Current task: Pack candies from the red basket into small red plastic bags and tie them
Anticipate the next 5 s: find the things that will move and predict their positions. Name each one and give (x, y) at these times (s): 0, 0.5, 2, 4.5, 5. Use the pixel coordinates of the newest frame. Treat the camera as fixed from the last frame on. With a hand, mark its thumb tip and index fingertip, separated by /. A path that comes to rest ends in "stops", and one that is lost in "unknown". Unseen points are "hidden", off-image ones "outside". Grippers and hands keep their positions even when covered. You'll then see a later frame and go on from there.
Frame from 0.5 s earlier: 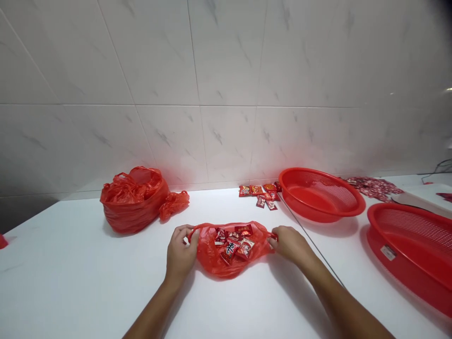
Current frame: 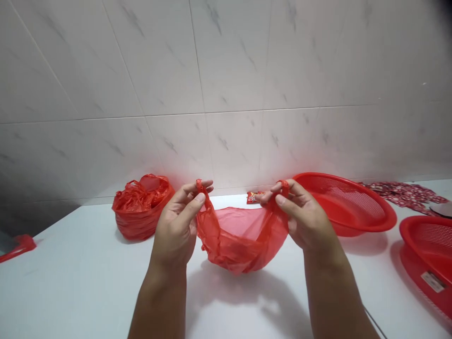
small red plastic bag with candies: (240, 240) (262, 262) (246, 249) hidden hidden
left hand: (203, 193)/(205, 184) (249, 220)/(251, 214) (246, 215)/(245, 222) unknown
right hand: (276, 197)/(274, 193) (241, 222)/(248, 241) (244, 216)/(255, 221) (233, 265)/(228, 252) (232, 265)/(227, 251)

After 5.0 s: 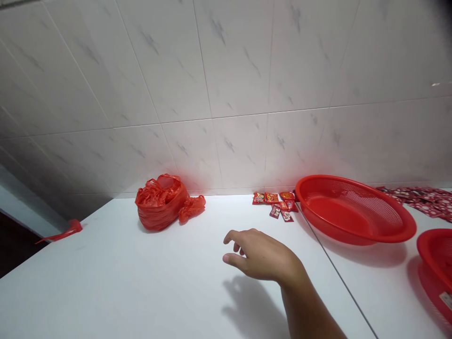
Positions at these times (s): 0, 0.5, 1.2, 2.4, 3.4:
small red plastic bag: (192, 208) (190, 207) (248, 226) (236, 223) (232, 221)
right hand: (227, 258)/(225, 246) (240, 249)/(245, 257) (266, 221)/(272, 219) (267, 221)/(265, 221) (266, 221)/(261, 235)

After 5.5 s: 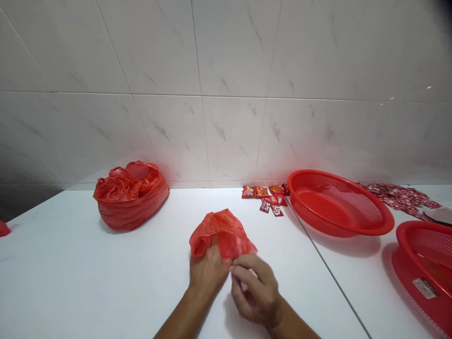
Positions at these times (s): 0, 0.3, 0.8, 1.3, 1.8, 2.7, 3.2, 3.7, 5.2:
small red plastic bag: (222, 234) (230, 236) (242, 241) (244, 251) (241, 258) (245, 258) (241, 256) (240, 257) (251, 269)
right hand: (239, 269)/(228, 263) (237, 249)/(238, 233) (252, 254)/(253, 242) (244, 260)/(250, 250) (261, 240)/(259, 233) (244, 268)/(247, 233) (242, 276)/(248, 234) (243, 251)/(242, 236) unknown

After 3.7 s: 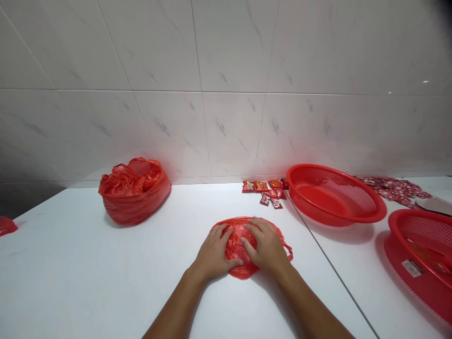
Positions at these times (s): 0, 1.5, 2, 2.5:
red plastic basket with label: (423, 250) hidden hidden (373, 188)
small red plastic bag: (242, 246) (252, 257) stops
bunch of wrapped candies: (431, 257) (431, 257) (380, 227) (324, 193)
left hand: (241, 263)/(235, 231) (236, 265)/(233, 236) (234, 260)/(233, 238) (230, 251)/(230, 236)

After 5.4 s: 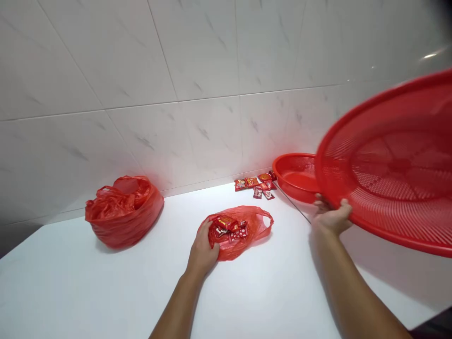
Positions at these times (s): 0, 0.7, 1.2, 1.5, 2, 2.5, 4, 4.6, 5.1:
red plastic basket with label: (395, 165) (420, 218) (393, 213) stops
small red plastic bag: (237, 233) (235, 232) (231, 233) (229, 233) (228, 233) (227, 234) (230, 225) (229, 222) (233, 238)
left hand: (213, 245)/(213, 220) (216, 236)/(211, 220) (204, 236)/(201, 227) (196, 227)/(193, 223) (194, 231)/(200, 227) (198, 233)/(192, 223) (180, 213)/(197, 207) (201, 185)/(191, 169) (223, 199)/(235, 205)
right hand: (342, 201)/(334, 198) (370, 203)/(359, 208) (261, 213)/(263, 217) (264, 211)/(266, 217) (264, 212)/(264, 216) (260, 219)/(258, 219) (250, 177)/(251, 181) (248, 172)/(245, 165) (209, 208)/(217, 216)

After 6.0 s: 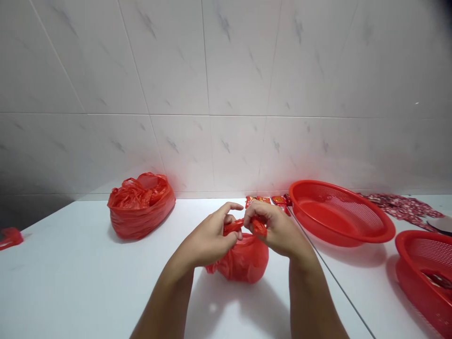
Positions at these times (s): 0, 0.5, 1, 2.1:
small red plastic bag: (242, 257) (241, 259) (234, 251) (235, 234)
left hand: (241, 233)/(247, 206) (236, 203)/(254, 211) (235, 205)/(245, 211) (227, 204)/(236, 205)
right hand: (249, 226)/(247, 228) (243, 220)/(230, 223) (238, 217)/(229, 213) (244, 204)/(243, 220)

